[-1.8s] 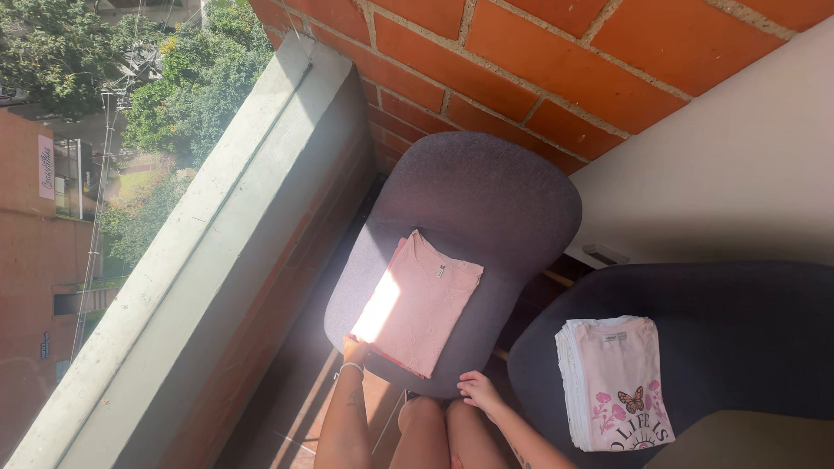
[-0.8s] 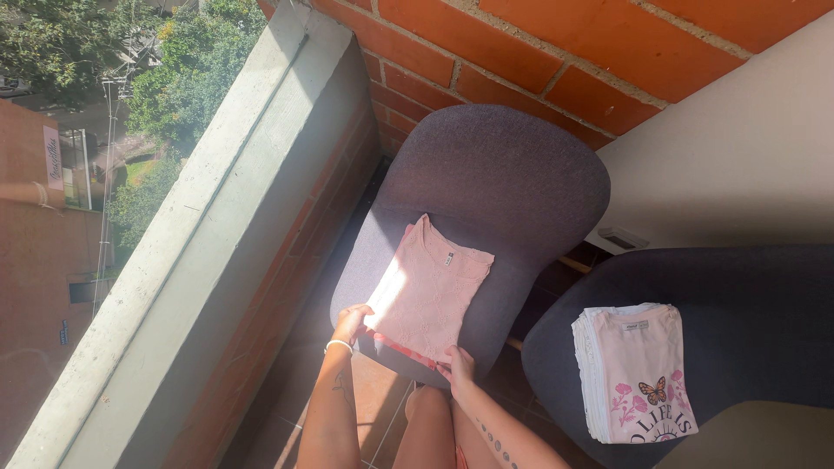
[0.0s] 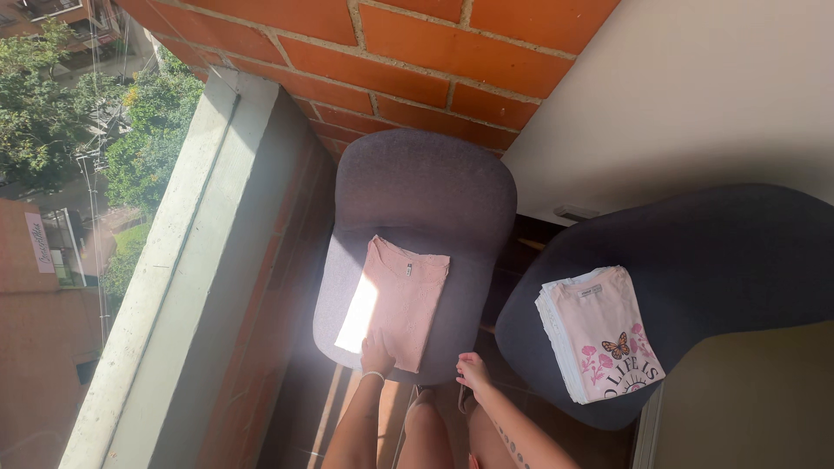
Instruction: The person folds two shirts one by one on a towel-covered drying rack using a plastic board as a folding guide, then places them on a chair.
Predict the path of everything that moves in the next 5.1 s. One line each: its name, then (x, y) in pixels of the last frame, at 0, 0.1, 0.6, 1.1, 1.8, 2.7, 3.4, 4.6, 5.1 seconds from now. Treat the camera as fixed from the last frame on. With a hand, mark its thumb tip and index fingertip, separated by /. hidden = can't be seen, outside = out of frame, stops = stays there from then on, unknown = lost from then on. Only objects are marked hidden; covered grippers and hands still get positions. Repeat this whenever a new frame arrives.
pink butterfly-print T-shirt: (603, 334) (603, 334) (603, 334) (603, 332) (602, 334) (629, 348) (626, 456) outside outside
left hand: (389, 349)/(379, 320) (402, 347)/(397, 315) (536, 325)/(533, 298) (578, 301)/(573, 288) (582, 309)/(578, 294) (651, 407)/(667, 410) outside outside outside
right hand: (459, 364)/(457, 356) (475, 365)/(470, 358) (590, 378)/(583, 370) (657, 390)/(646, 381) (669, 374)/(660, 371) (695, 385)/(685, 383) outside outside outside

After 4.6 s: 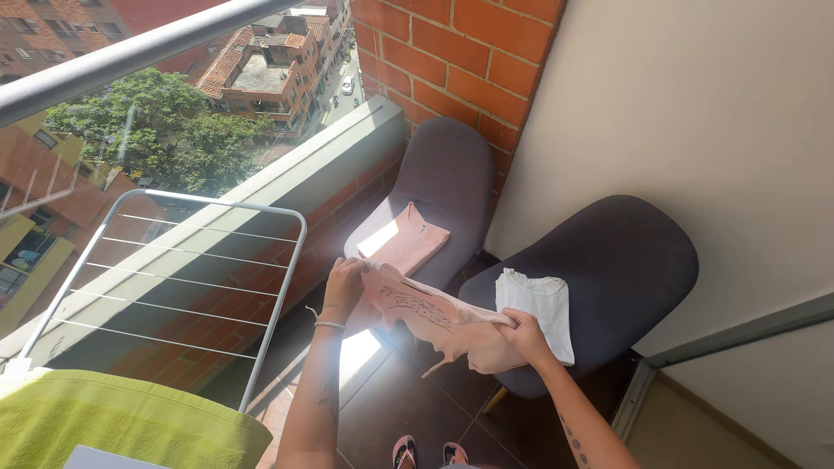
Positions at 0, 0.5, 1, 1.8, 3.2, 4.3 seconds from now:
pink butterfly-print T-shirt: (437, 322) (464, 335) (425, 342) (321, 418) outside outside
left hand: (361, 273)/(369, 272) (443, 307)/(447, 277) (430, 324)/(428, 323) (285, 362)/(274, 379) unknown
right hand: (493, 321)/(498, 330) (445, 312)/(449, 297) (417, 294)/(408, 291) (324, 381)/(315, 368) outside outside

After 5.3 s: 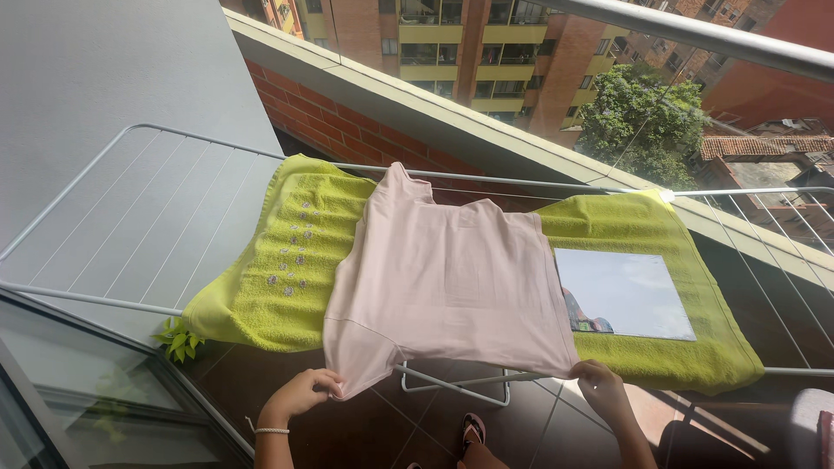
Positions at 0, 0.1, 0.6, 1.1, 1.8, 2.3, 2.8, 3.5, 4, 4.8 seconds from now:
left hand: (329, 396)/(342, 400) (333, 393)/(345, 393) (349, 278)/(346, 268) (370, 214)/(363, 215) (375, 194)/(368, 195) (367, 217)/(361, 200) (359, 228)/(360, 207) (344, 222)/(350, 214) (393, 210)/(394, 198) (365, 249)/(364, 235)
right hand: (584, 381)/(567, 379) (580, 374)/(571, 377) (586, 274)/(572, 270) (532, 211)/(533, 218) (541, 208)/(545, 211) (477, 220)/(471, 208) (339, 292)/(347, 280) (321, 304)/(312, 288) (360, 270)/(354, 268) (522, 291)/(534, 280)

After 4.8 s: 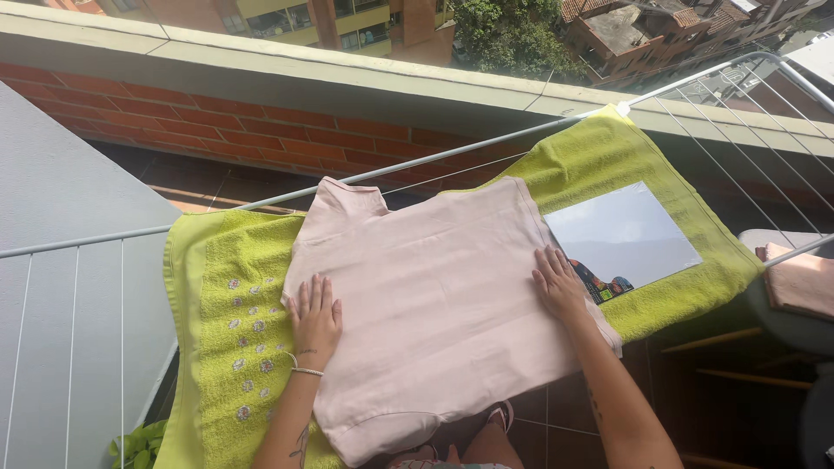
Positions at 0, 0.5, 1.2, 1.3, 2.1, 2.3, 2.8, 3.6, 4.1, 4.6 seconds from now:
white plastic folding board: (622, 242) (622, 242) (622, 242) (622, 242) (621, 237) (642, 223) (608, 253) (420, 300) (387, 304) (387, 307)
left hand: (340, 299)/(328, 278) (441, 322)/(424, 298) (414, 383)/(392, 362) (394, 399)/(368, 381) (484, 323)/(460, 302) (550, 312)/(526, 286) (649, 286)/(642, 271) (373, 352)/(366, 337) (355, 382)/(318, 360) (342, 386)/(315, 371)
right hand: (531, 270)/(535, 250) (490, 296)/(488, 271) (576, 368)/(550, 346) (593, 365)/(569, 341) (697, 248)/(716, 233) (731, 224)/(737, 214) (653, 317)/(659, 320) (485, 293)/(474, 280) (448, 294)/(439, 279) (447, 299)/(445, 283)

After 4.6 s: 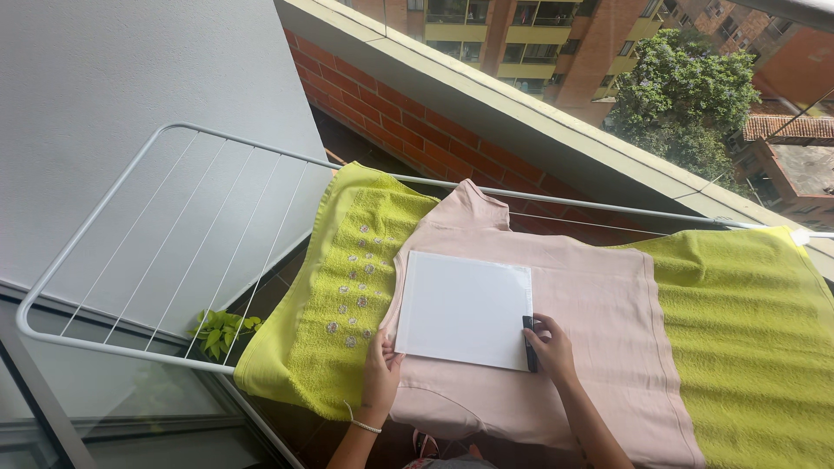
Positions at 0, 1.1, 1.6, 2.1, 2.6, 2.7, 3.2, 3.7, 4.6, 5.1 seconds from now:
pink butterfly-print T-shirt: (528, 332) (528, 332) (528, 332) (529, 336) (530, 336) (531, 338) (539, 337) (532, 299) (518, 297) (516, 296)
white plastic folding board: (465, 310) (462, 308) (471, 280) stops
left hand: (401, 354)/(388, 328) (399, 354)/(388, 330) (375, 388)/(361, 373) (411, 423)/(404, 424) (438, 464)/(441, 452) (437, 467)/(442, 459) (434, 417)/(430, 434) (452, 264)/(458, 262) (401, 302)/(394, 308) (395, 303)/(392, 300)
right hand: (526, 330)/(529, 315) (521, 333)/(527, 322) (564, 358)/(565, 342) (692, 456)/(706, 439) (684, 458)/(705, 436) (682, 463)/(706, 437) (722, 446)/(739, 419) (677, 342)/(684, 326) (659, 329)/(660, 336) (657, 328)/(668, 325)

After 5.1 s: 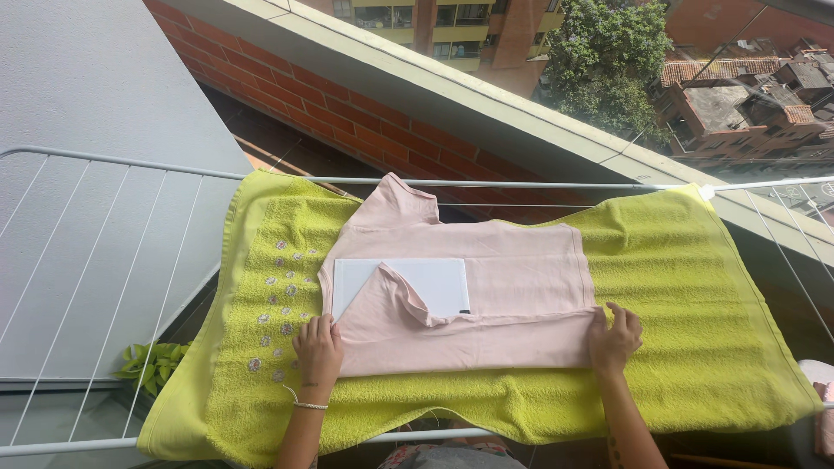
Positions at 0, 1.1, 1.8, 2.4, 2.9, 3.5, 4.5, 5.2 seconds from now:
pink butterfly-print T-shirt: (463, 294) (475, 298) (477, 299) (471, 302) (471, 302) (474, 293) (472, 295) (473, 333)
left hand: (336, 326)/(334, 322) (380, 288)/(388, 280) (374, 290)/(378, 281) (406, 316)/(416, 298) (377, 284)/(375, 258) (386, 205)/(371, 193) (382, 197)/(377, 209) (380, 345)/(380, 332)
right hand: (597, 307)/(607, 303) (438, 302)/(433, 295) (431, 316)/(435, 309) (419, 333)/(405, 319) (463, 304)/(450, 292) (515, 220)/(513, 216) (538, 235)/(538, 230) (616, 308)/(614, 306)

